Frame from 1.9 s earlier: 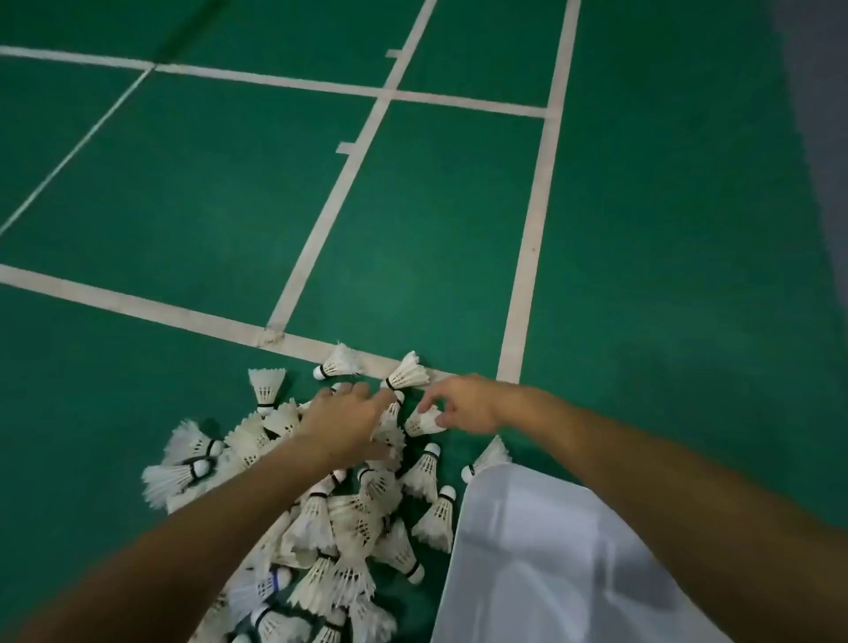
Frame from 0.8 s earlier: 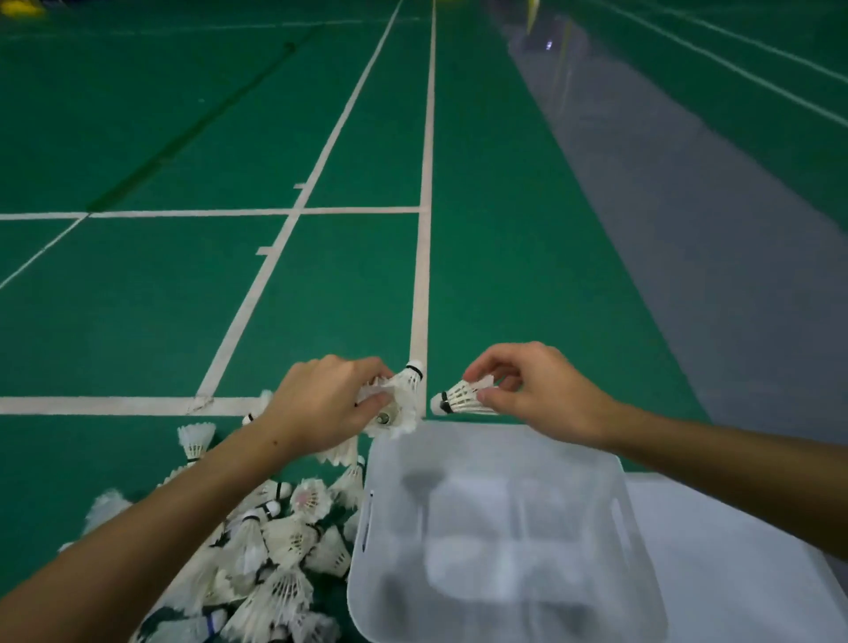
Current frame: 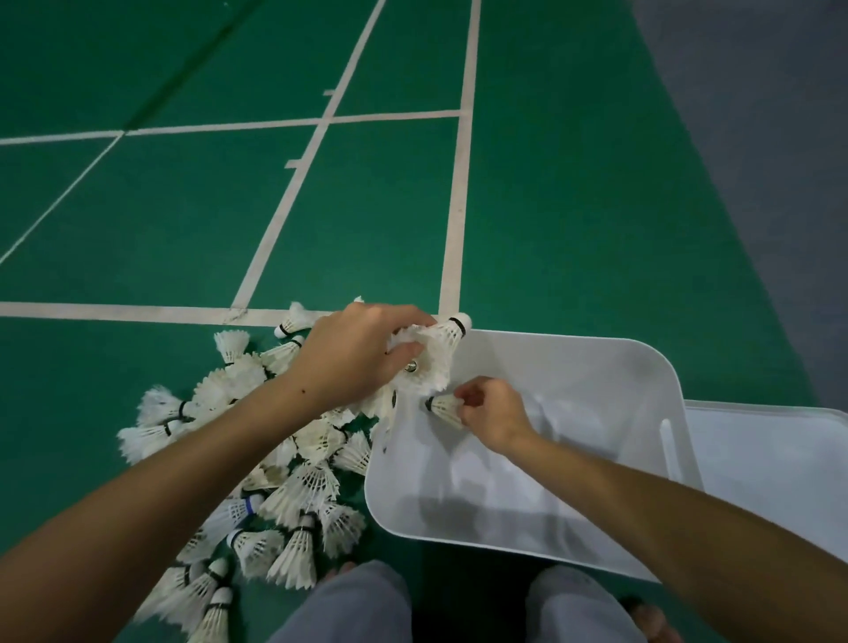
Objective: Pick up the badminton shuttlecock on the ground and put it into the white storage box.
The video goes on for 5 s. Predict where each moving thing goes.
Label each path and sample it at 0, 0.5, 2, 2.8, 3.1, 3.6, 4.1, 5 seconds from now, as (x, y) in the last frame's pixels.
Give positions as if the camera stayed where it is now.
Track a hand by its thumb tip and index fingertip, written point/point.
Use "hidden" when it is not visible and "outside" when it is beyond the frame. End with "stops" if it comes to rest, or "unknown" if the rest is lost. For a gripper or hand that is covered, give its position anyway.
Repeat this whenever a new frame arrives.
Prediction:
white feather shuttlecock: (445, 338) (436, 380) (460, 409) hidden hidden hidden hidden hidden
white feather shuttlecock: (417, 370) (403, 403) (448, 377) (471, 418) (485, 423) (494, 404) (487, 400) hidden
white feather shuttlecock: (378, 400) (367, 436) (403, 418) (419, 446) (424, 456) (433, 461) (441, 451) (536, 404)
left hand: (422, 339)/(433, 316) (413, 370)/(427, 348) (442, 358)/(438, 346) (460, 386)/(455, 393) (490, 404)/(465, 394) (474, 433)/(467, 396) (481, 403)/(467, 389) (482, 430)/(475, 379)
right hand: (461, 410)/(455, 402) (483, 408)/(482, 385) (471, 418)/(470, 421) (482, 452)/(474, 420) (503, 436)/(501, 427) (507, 408)/(509, 412) (489, 414)/(496, 413) (548, 402)/(549, 410)

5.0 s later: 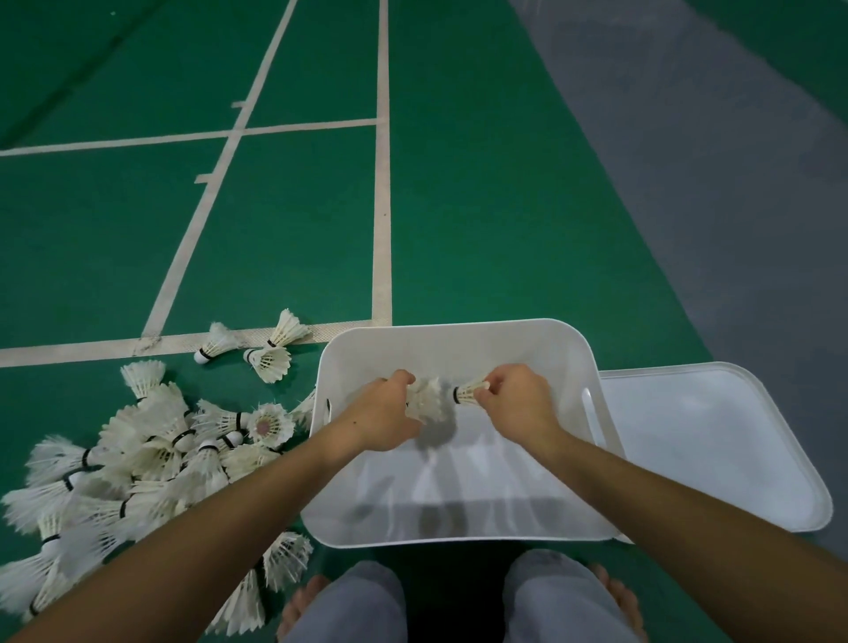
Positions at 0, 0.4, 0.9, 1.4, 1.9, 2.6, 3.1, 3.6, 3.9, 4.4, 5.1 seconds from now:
white feather shuttlecock: (470, 392) (444, 398) (445, 397) (445, 397) (445, 397) (445, 397) (445, 397) hidden hidden hidden hidden
white feather shuttlecock: (286, 329) (286, 329) (286, 329) (286, 329) (286, 329) (303, 308) (425, 288) (489, 399) (467, 398) stops
white feather shuttlecock: (268, 362) (268, 362) (268, 362) (268, 362) (268, 362) (267, 342) (329, 295) (422, 432) (418, 430) (430, 418) (499, 388)
white feather shuttlecock: (269, 424) (269, 424) (269, 424) (269, 424) (269, 424) (280, 373) (346, 355) (411, 487) (408, 481) (424, 473) (422, 472)
left hand: (422, 426)/(411, 377) (424, 422)/(409, 374) (360, 363)/(361, 346) (275, 405)/(268, 374) (253, 391)/(250, 351) (279, 361)/(257, 335) (348, 341)/(319, 281) (418, 465)/(415, 412) (413, 461)/(407, 415) (431, 452)/(421, 399) (429, 451)/(429, 375)
right hand: (481, 388)/(483, 396) (452, 398)/(455, 394) (423, 370)/(416, 363) (313, 303)/(311, 305) (302, 334)/(290, 330) (322, 302)/(306, 297) (442, 292)/(448, 278) (515, 397)/(501, 386) (491, 398)/(477, 386) (459, 407)/(478, 428) (520, 401)/(521, 411)

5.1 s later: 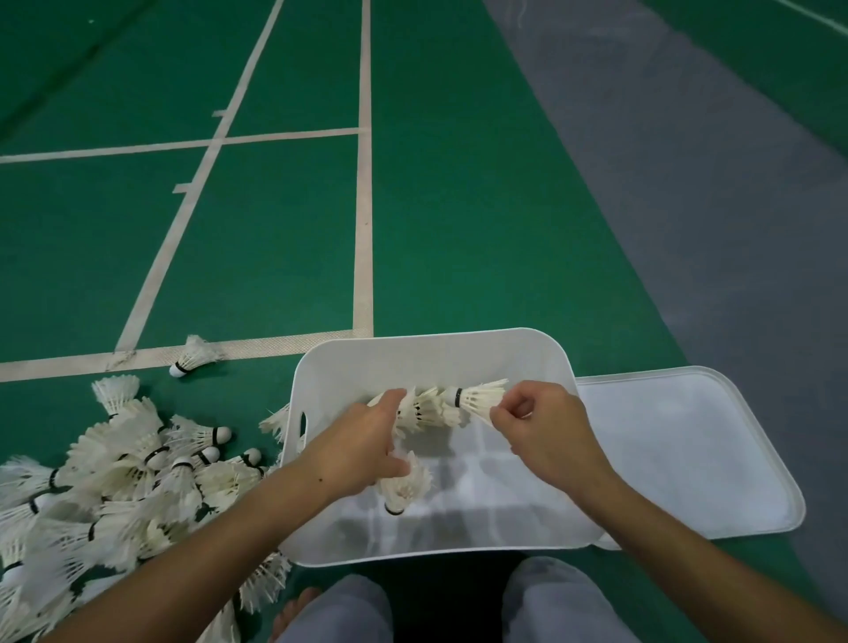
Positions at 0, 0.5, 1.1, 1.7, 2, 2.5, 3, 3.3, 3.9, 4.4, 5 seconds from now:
white feather shuttlecock: (401, 485) (394, 483) (409, 445) (474, 421) (485, 404) stops
white feather shuttlecock: (276, 423) (276, 423) (276, 423) (276, 423) (276, 423) (276, 423) (276, 423) (287, 410) (308, 387) (323, 370) (293, 259)
white feather shuttlecock: (297, 441) (297, 441) (297, 441) (297, 441) (297, 441) (297, 441) (297, 441) (297, 441) (297, 441) (294, 409) (282, 297)
white feather shuttlecock: (290, 415) (290, 415) (290, 415) (290, 415) (290, 415) (290, 415) (290, 415) (290, 415) (290, 415) (278, 399) (259, 289)
left hand: (408, 463)/(409, 386) (392, 461)/(394, 409) (405, 422)/(402, 422) (449, 402)/(440, 398) (469, 417)/(476, 386) (456, 403)/(467, 375) (429, 394)/(433, 375) (291, 339)/(292, 328) (313, 465)/(310, 411) (314, 422)/(295, 407) (300, 322)/(282, 290)
right hand: (498, 410)/(500, 421) (492, 407)/(495, 413) (480, 404)/(490, 418) (482, 425)/(484, 431) (511, 398)/(512, 405) (482, 412)/(482, 404) (479, 404)/(484, 388) (367, 330)/(357, 327) (326, 354)/(328, 361) (331, 368)/(353, 359) (327, 274)/(339, 277)

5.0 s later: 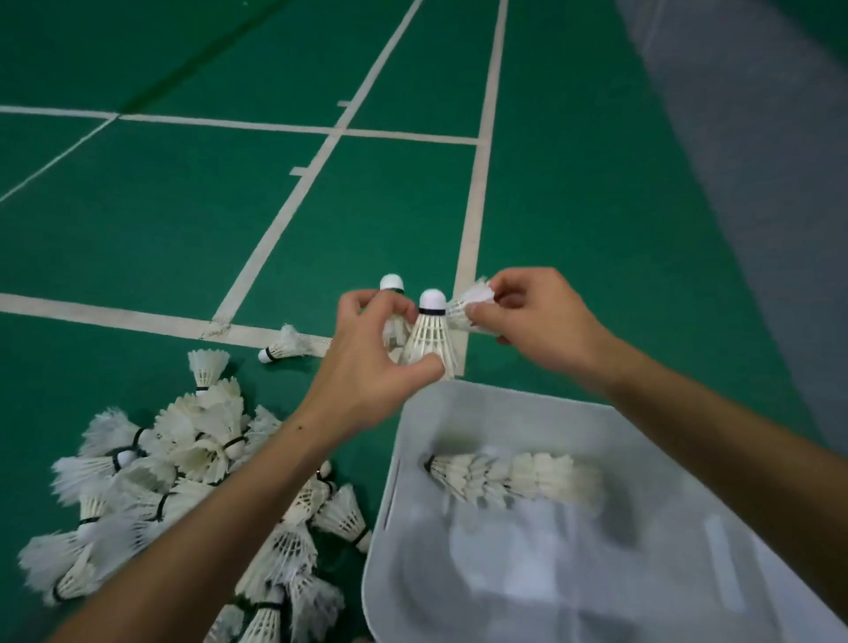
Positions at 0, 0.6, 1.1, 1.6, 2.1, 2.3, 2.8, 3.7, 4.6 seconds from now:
white feather shuttlecock: (468, 305) (498, 581) (443, 602) (435, 583) stops
white feather shuttlecock: (431, 337) (533, 459) (522, 460) (527, 458) (557, 490) (538, 577) (469, 596) (468, 586) (468, 586)
white feather shuttlecock: (394, 313) (494, 415) (483, 426) (487, 427) (489, 459) (484, 461) (495, 488) (522, 527) (509, 612)
left hand: (434, 364)/(418, 320) (534, 499)/(529, 442) (525, 493)/(516, 446) (539, 501)/(522, 445) (533, 504)/(522, 463) (507, 491)/(508, 477) (514, 529)/(500, 464) (515, 568)/(526, 491) (482, 598)/(496, 551)
right hand: (468, 311)/(478, 317) (526, 588)/(537, 607) (460, 617)/(469, 612) (567, 485)/(528, 524) (592, 507)/(577, 510) (560, 577)/(569, 589) (481, 618)/(489, 614) (536, 553)/(535, 544) (509, 615)/(524, 620)

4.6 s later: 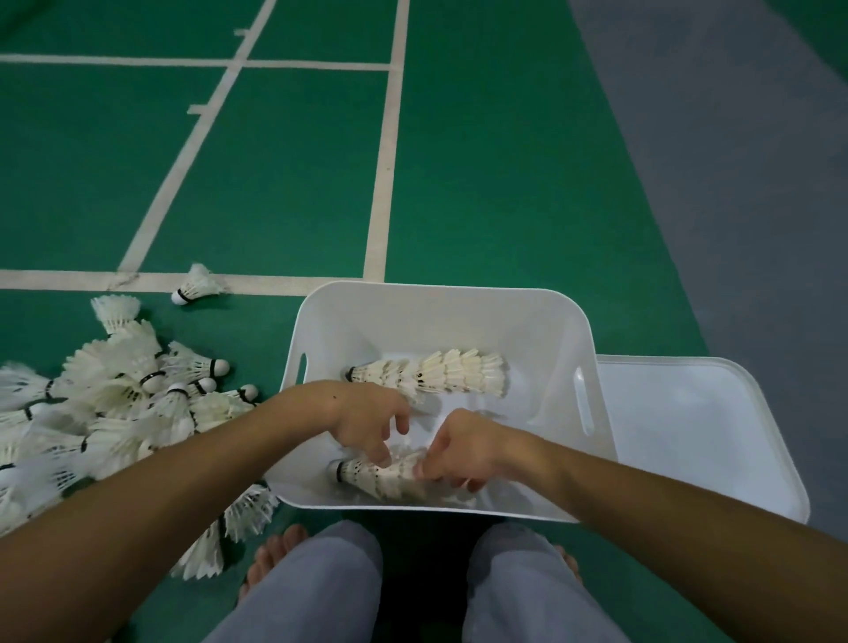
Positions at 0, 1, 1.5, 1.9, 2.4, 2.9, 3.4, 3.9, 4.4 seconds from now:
white feather shuttlecock: (415, 471) (379, 426) hidden hidden hidden hidden hidden hidden hidden
white feather shuttlecock: hidden (255, 415) (255, 415) (255, 415) (238, 368) (213, 304) (427, 340) (432, 456) (434, 471)
white feather shuttlecock: hidden (230, 408) (230, 408) (239, 406) (206, 366) (178, 262) (365, 283) (422, 389) (412, 385)
white feather shuttlecock: hidden hidden hidden hidden hidden (188, 306) (349, 341) hidden hidden
left hand: (389, 463)/(406, 429) (188, 354)/(182, 339) (230, 430)/(235, 372) (243, 413)/(246, 358) (224, 384)/(196, 351) (210, 283)/(177, 266) (388, 315)/(353, 288) (438, 426)/(420, 386) (420, 416)/(396, 382)
right hand: (414, 472)/(430, 477) (248, 286)/(246, 287) (269, 393)/(275, 401) unknown

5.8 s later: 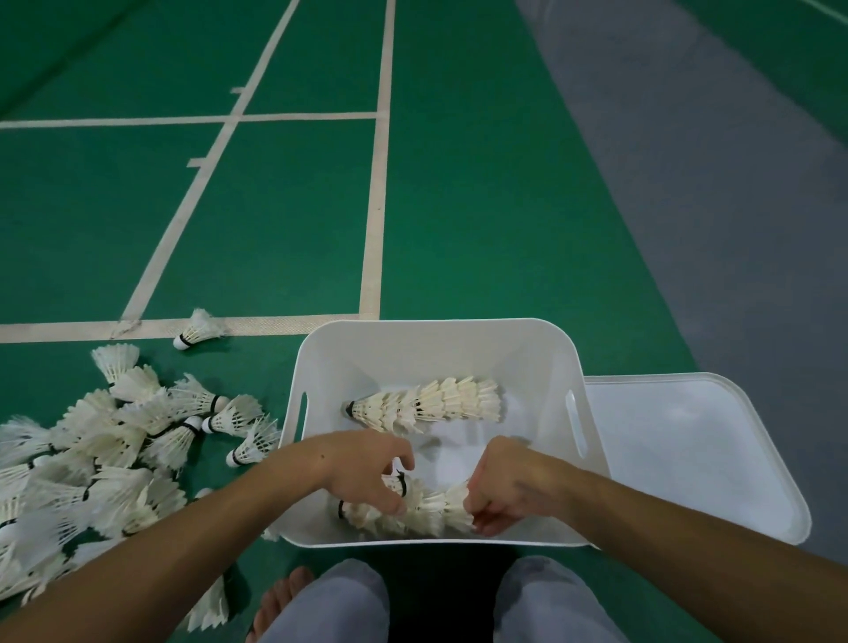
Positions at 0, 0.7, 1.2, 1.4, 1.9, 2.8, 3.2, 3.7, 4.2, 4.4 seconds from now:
white feather shuttlecock: (395, 487) (425, 420) (508, 463) (502, 491) (478, 506) (472, 501) stops
white feather shuttlecock: (232, 416) (232, 416) (232, 416) (232, 416) (232, 416) (232, 416) (232, 416) (211, 405) (187, 215) (334, 209)
pair of white feather shuttlecocks: hidden hidden hidden hidden hidden (263, 474) (263, 474) (267, 437) (259, 314) (355, 331)
left hand: (407, 508)/(414, 463) (428, 423)/(404, 393) (407, 525)/(432, 467) (395, 518)/(423, 466) (400, 507)/(425, 464) (215, 412)/(211, 404) (268, 535)/(273, 457) (269, 476)/(270, 434) (265, 370)/(257, 318) (342, 391)/(350, 338)
right hand: (471, 514)/(475, 515) (444, 427)/(440, 441) (525, 447)/(523, 439) (520, 478)/(525, 468) (476, 512)/(494, 513) (261, 358)/(264, 357) (238, 384)/(223, 399) (238, 379)/(231, 395) (214, 206)/(209, 201) (360, 211)/(365, 201)

